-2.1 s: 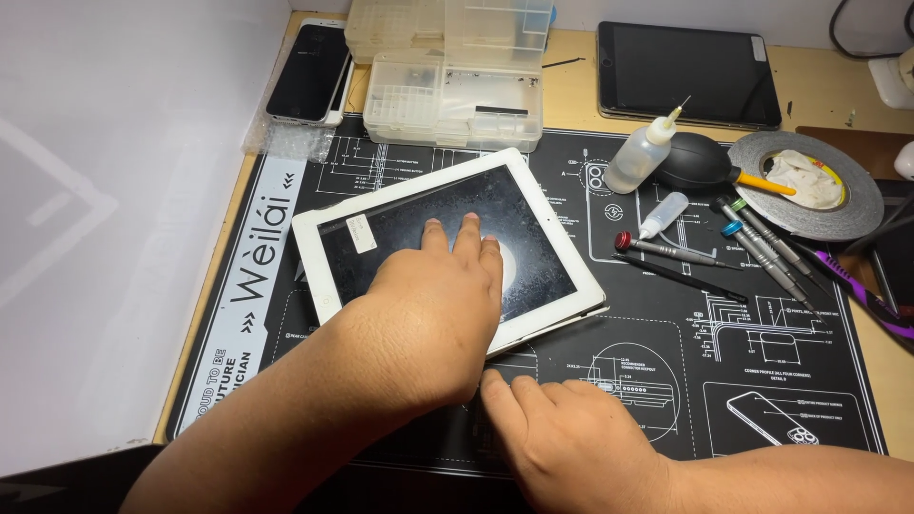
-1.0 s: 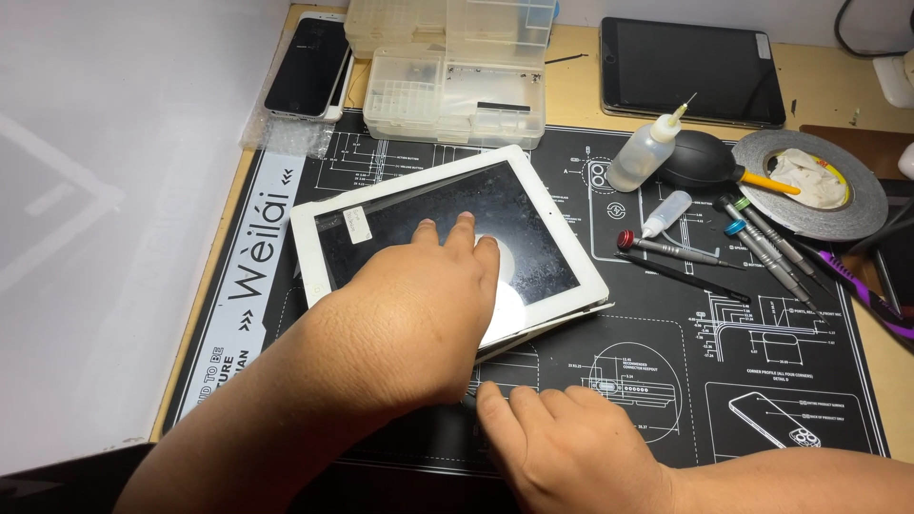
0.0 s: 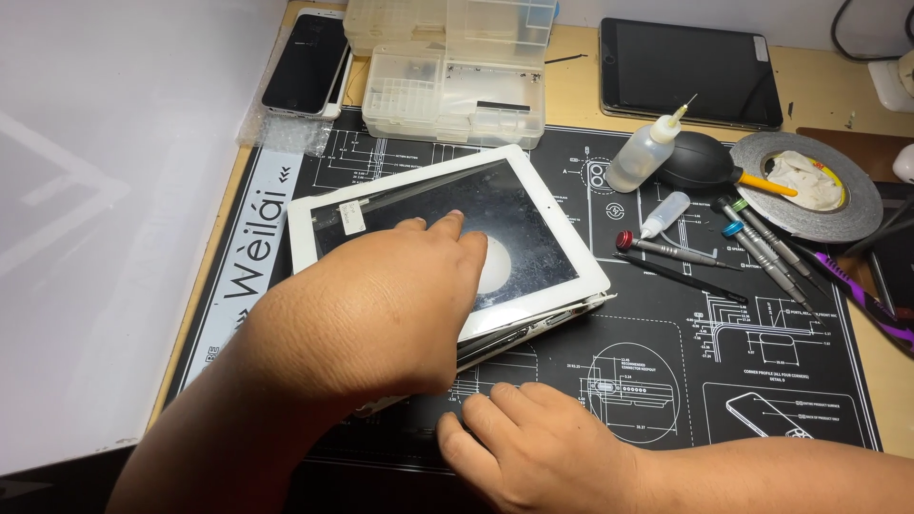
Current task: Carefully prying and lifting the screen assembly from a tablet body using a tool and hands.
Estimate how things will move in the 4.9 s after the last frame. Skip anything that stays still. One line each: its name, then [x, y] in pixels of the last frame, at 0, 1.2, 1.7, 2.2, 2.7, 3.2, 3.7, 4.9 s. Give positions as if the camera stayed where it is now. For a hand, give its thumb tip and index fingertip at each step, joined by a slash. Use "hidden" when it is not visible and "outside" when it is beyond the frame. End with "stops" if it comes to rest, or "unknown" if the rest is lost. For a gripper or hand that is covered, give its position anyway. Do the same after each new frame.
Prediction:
flat black metal pry tool: hidden [487, 410] [480, 406] [477, 402] [472, 399] [458, 422] hidden [343, 449]
left hand: [411, 339]/[455, 281] [412, 341]/[451, 283] [394, 336]/[454, 256] [399, 335]/[432, 295] [395, 335]/[426, 299] [387, 325]/[417, 295] [396, 335]/[409, 293] [384, 335]/[407, 292]
right hand: [467, 431]/[458, 422] [486, 424]/[478, 345] [482, 419]/[480, 333] [478, 417]/[475, 326] [477, 413]/[474, 321] [466, 413]/[447, 375] [406, 460]/[382, 451] [331, 449]/[355, 384]

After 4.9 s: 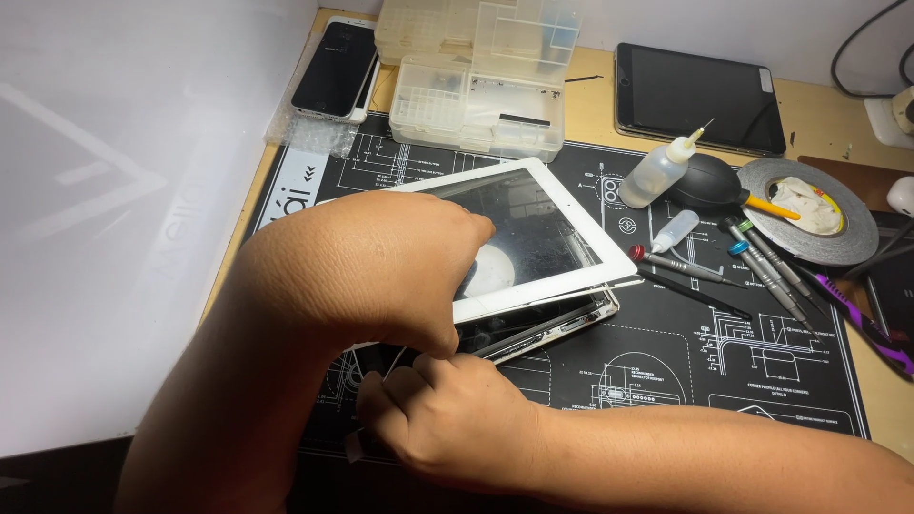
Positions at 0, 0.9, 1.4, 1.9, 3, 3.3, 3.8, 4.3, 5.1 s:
flat black metal pry tool: [361, 444] [357, 432] [355, 424] [356, 419] [366, 398] [367, 397] stops
left hand: [415, 330]/[436, 290] [419, 330]/[436, 287] [421, 333]/[436, 286] [425, 328]/[436, 283] [418, 314]/[418, 284] [417, 306]/[421, 280] [419, 306]/[422, 282] [423, 300]/[426, 281] [429, 331]/[463, 214]
right hand: [350, 444]/[374, 380] [349, 423]/[388, 394] [358, 410]/[393, 395] [378, 398]/[396, 392] [388, 390]/[397, 381] [391, 392]/[389, 369] [392, 388]/[385, 365] [402, 387]/[384, 364] [405, 377]/[387, 360]

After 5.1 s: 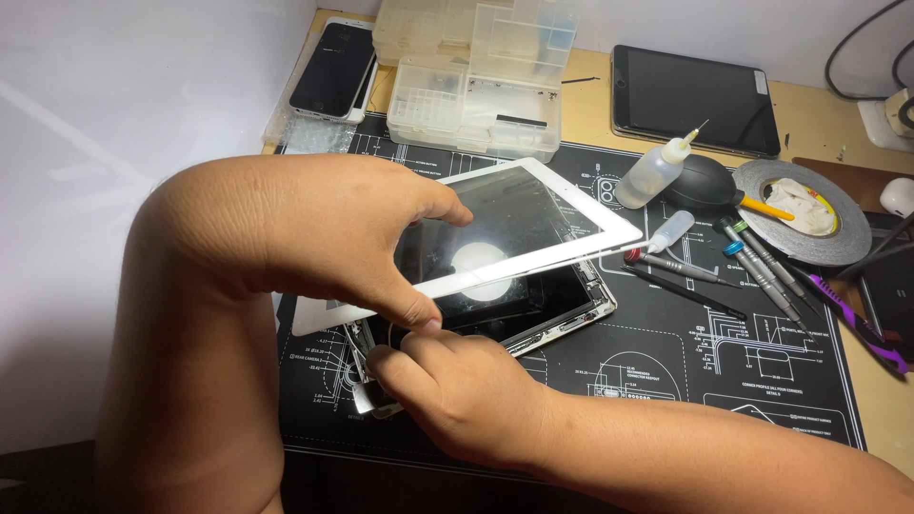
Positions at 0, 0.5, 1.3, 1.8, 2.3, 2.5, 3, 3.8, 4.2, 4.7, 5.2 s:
white-framed tablet glass panel: [468, 231] [468, 236] [470, 228] [467, 221] [464, 214] stops
flat black metal pry tool: [371, 395] [367, 426] [496, 377] [448, 393] [387, 390] [380, 384] [376, 383] [382, 374] stops
left hand: [427, 329]/[460, 213] [422, 334]/[451, 217] [397, 333]/[452, 215] [383, 296]/[434, 265] [376, 284]/[440, 225] [381, 289]/[436, 224] [382, 288]/[437, 230] [387, 290]/[436, 223] [378, 288]/[435, 223] [378, 288]/[431, 254] [373, 282]/[426, 259]
right hand: [403, 375]/[384, 359] [376, 401]/[376, 376] [451, 338]/[483, 364] [404, 352]/[461, 367] [369, 370]/[356, 328] [383, 360]/[355, 334] [380, 339]/[355, 329] [397, 335]/[357, 322] [397, 332]/[358, 321] [410, 342]/[361, 322] [413, 341]/[361, 322]

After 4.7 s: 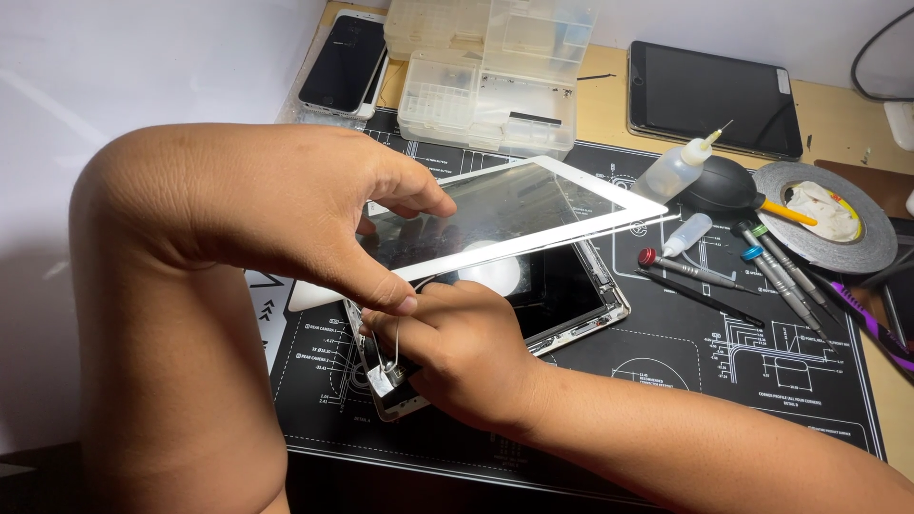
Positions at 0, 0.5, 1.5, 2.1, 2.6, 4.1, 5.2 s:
white-framed tablet glass panel: [476, 213] [475, 209] [479, 199] [474, 194] [473, 182] [475, 178] [467, 187]
flat black metal pry tool: [393, 374] [392, 373] [398, 367] [499, 353] [617, 336] [634, 269] [689, 300]
left hand: [389, 290]/[442, 255] [384, 284]/[438, 260] [399, 271]/[442, 218] [393, 260]/[438, 195] [393, 236]/[432, 189] [390, 241]/[422, 191] [398, 244]/[412, 199]
right hand: [419, 343]/[369, 322] [421, 341]/[370, 322] [380, 323]/[391, 284] [459, 293]/[446, 272] [614, 248]/[582, 228] [652, 295]/[708, 312] [546, 183]/[542, 178]

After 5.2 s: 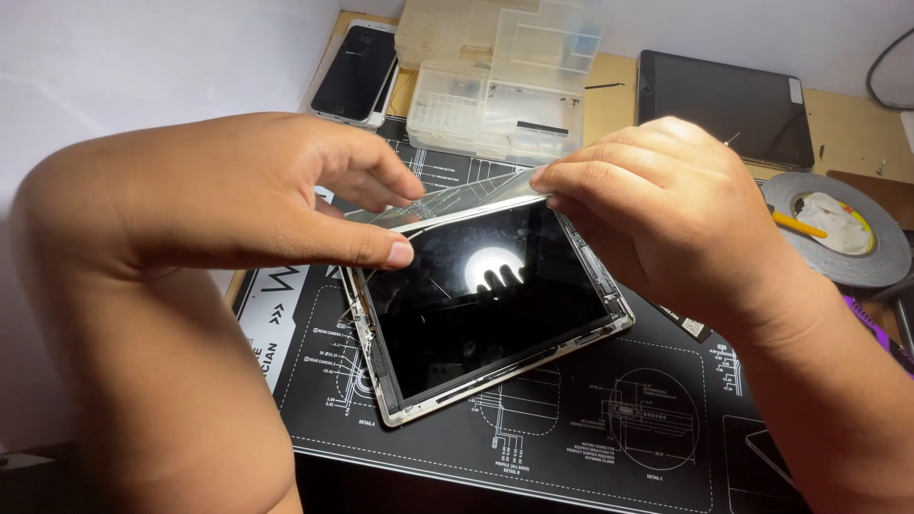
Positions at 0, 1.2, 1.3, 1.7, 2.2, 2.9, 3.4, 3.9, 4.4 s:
white-framed tablet glass panel: [471, 198] [457, 199] [458, 200] [459, 197] [471, 192] [495, 168] stops
tablet body with black display: [480, 290] [480, 290] [477, 291] [479, 284] [494, 270] [502, 258] stops
left hand: [403, 254]/[418, 209] [322, 250]/[322, 265] [327, 249]/[326, 263] [317, 236]/[332, 261] [341, 212]/[361, 218] [374, 277]/[377, 236] [368, 243]/[372, 246] [361, 226]/[362, 240] [370, 231]/[358, 227]
right hand: [549, 196]/[546, 190] [547, 192]/[546, 185] [549, 194]/[547, 187] [561, 203]/[556, 196] [571, 203]/[567, 213] [604, 176]/[597, 177] stops

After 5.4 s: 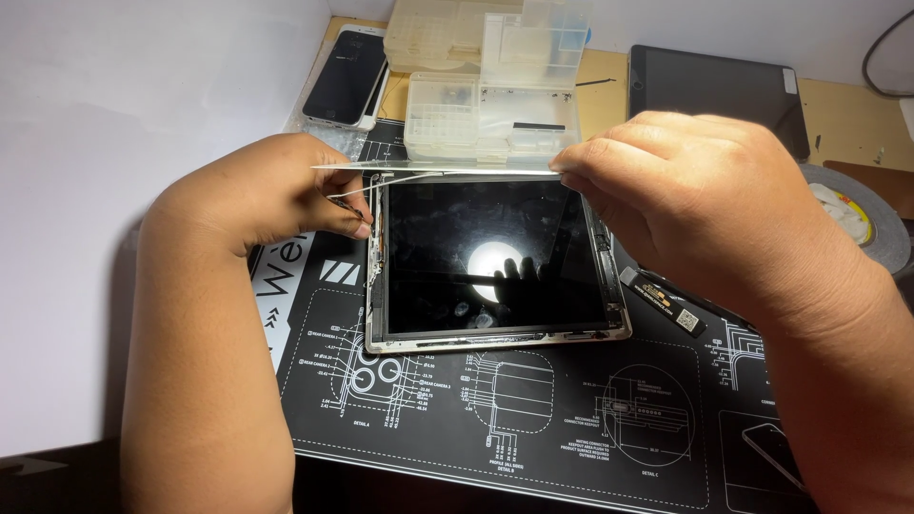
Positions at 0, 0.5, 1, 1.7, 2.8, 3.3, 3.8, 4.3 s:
left hand: [358, 228]/[353, 235] [365, 229]/[345, 226] [366, 231]/[351, 234] [360, 219]/[347, 228] [362, 204]/[328, 211] [357, 203]/[331, 213] [359, 202]/[321, 205] [356, 200]/[320, 205]

